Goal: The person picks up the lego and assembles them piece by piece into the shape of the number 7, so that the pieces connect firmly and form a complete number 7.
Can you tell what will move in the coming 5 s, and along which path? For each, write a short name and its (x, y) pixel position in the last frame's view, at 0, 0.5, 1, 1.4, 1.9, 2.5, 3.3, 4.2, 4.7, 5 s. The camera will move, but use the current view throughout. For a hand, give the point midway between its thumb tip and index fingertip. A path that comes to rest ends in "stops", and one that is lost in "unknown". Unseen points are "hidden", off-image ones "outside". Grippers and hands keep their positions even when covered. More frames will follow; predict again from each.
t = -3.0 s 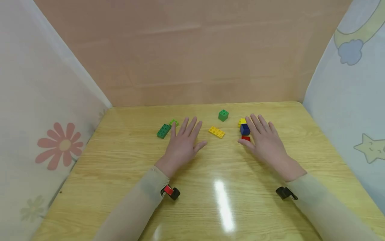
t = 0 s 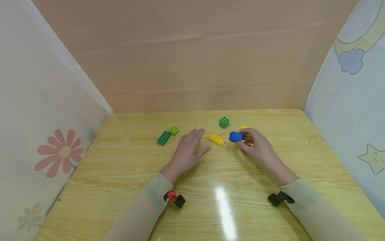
blue square lego brick: (236, 137) (228, 140) (222, 144) (220, 146) (219, 150) (219, 154) stops
left hand: (210, 139) (213, 141) (218, 146) (218, 148) (220, 151) (221, 157) stops
right hand: (243, 139) (235, 142) (229, 147) (226, 148) (225, 153) (225, 157) (225, 159) (226, 160) (226, 160) (229, 155)

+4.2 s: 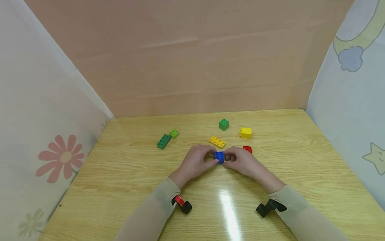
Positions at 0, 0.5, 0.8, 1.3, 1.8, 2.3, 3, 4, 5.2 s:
right hand: (226, 162) (226, 162) (229, 157) (242, 144) (251, 135) stops

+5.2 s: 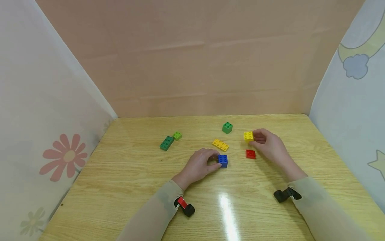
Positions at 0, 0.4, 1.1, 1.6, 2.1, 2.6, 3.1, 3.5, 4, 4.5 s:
yellow square lego brick: (248, 137) (245, 139) (237, 144) (230, 148) (225, 153) stops
right hand: (255, 138) (251, 142) (242, 147) (235, 152) (230, 156) (229, 158) stops

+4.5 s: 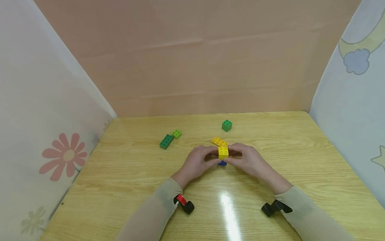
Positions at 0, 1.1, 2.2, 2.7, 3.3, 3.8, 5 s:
right hand: (227, 157) (226, 156) (239, 142) (239, 131) (236, 125) (233, 125) (232, 126)

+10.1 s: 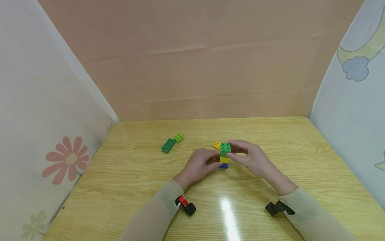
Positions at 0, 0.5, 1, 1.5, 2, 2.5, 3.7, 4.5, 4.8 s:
left hand: (226, 162) (226, 162) (228, 162) (227, 162) (219, 151) (222, 144) (223, 146) (220, 147) (217, 144)

